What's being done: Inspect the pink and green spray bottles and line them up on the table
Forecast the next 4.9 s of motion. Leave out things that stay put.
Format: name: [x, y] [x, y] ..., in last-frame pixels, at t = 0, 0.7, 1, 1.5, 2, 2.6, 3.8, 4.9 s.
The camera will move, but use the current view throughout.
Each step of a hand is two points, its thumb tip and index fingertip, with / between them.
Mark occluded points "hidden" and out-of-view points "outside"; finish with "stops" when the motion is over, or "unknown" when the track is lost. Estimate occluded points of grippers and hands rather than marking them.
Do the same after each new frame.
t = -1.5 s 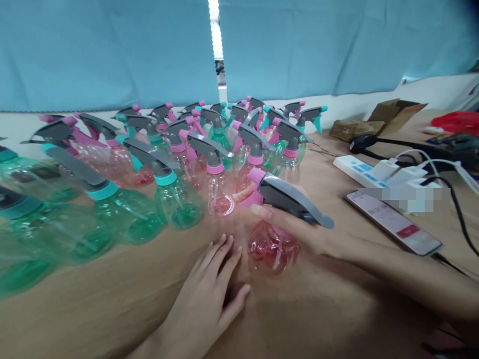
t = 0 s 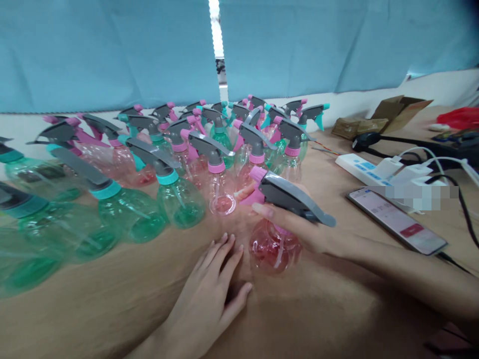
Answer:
left hand: [246, 283]/[244, 249] [246, 283]/[244, 249] [246, 283]/[244, 249] [246, 284]/[244, 249] [246, 283]/[245, 248] [247, 283]/[244, 248] [244, 281]/[244, 248] [283, 269]/[284, 243]
right hand: [253, 211]/[278, 218] [254, 209]/[278, 214] [253, 209]/[269, 212] [253, 209]/[279, 212] [255, 208]/[281, 213] [255, 210]/[281, 213] [253, 213]/[282, 213] [360, 189]/[358, 178]

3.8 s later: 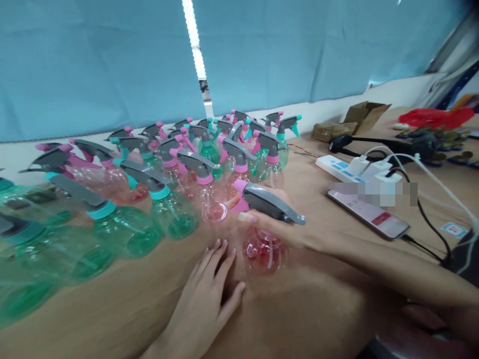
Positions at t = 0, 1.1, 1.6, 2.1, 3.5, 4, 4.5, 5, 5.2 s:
pink spray bottle: [264, 236] [330, 195] [300, 167] hidden hidden hidden hidden [296, 170] [296, 170]
green spray bottle: hidden hidden hidden hidden outside outside outside [148, 329] [202, 280]
left hand: [239, 283]/[237, 252] [274, 267]/[273, 243] [298, 231]/[294, 216] [303, 224]/[298, 209] unknown
right hand: [236, 218]/[261, 216] [328, 189]/[328, 179] [297, 153]/[305, 154] unknown

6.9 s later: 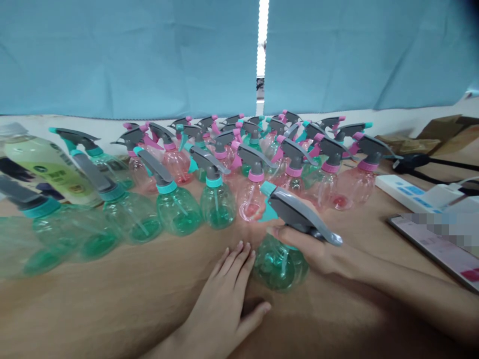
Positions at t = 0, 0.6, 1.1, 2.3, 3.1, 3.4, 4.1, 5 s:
right hand: [278, 229]/[279, 228] [278, 230]/[278, 223] [282, 234]/[288, 224] [277, 233]/[297, 234] [279, 234]/[275, 233] [276, 232]/[252, 211] [273, 228]/[252, 208] [278, 233]/[260, 217]

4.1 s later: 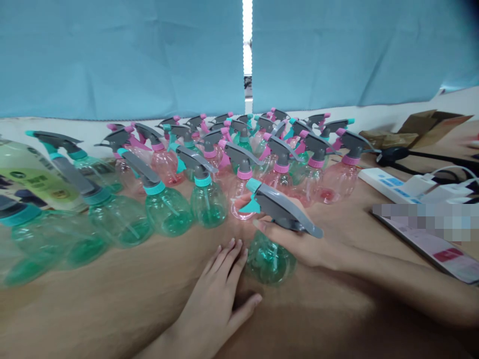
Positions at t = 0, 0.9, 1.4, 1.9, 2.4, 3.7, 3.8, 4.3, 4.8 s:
right hand: [259, 224]/[239, 206] [264, 229]/[247, 214] [259, 226]/[269, 225] [258, 225]/[266, 225] [257, 224]/[256, 220] [258, 225]/[258, 220] [258, 225]/[259, 221] [258, 225]/[263, 221] [255, 224]/[258, 221]

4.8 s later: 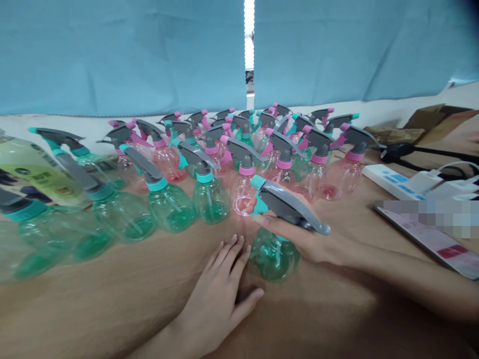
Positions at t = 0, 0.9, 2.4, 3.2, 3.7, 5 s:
green spray bottle: [275, 242] [276, 242] [277, 242] [278, 242] [275, 249] outside
left hand: [261, 292]/[251, 250] [261, 290]/[252, 248] [261, 291]/[252, 249] [259, 288]/[252, 249] [257, 292]/[250, 246] outside
right hand: [257, 219]/[261, 216] [257, 220]/[260, 213] [258, 221]/[265, 218] [258, 220]/[254, 211] [253, 221]/[254, 214] outside

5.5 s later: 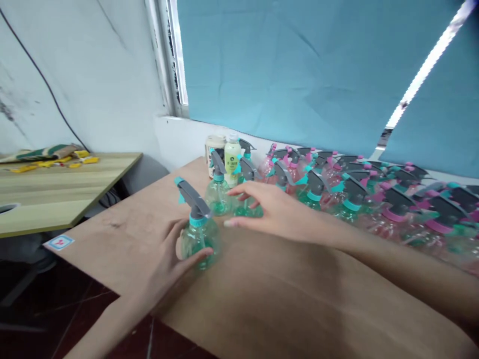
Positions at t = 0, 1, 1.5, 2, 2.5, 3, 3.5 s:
green spray bottle: [200, 234] [193, 186] [193, 182] stops
green spray bottle: [220, 190] [218, 193] [213, 199] [244, 241] [317, 273] [404, 299] [418, 276]
left hand: [209, 244]/[196, 223] [195, 185]/[192, 176] [193, 188]/[179, 172] [248, 268]/[235, 226] [352, 322]/[324, 254] outside/[413, 275] [385, 315]/[384, 258]
right hand: [230, 223]/[227, 195] [213, 165]/[219, 157] [207, 168]/[210, 164] [248, 211]/[249, 201] [394, 312]/[344, 232] [461, 277]/[459, 259] [459, 252]/[476, 249]

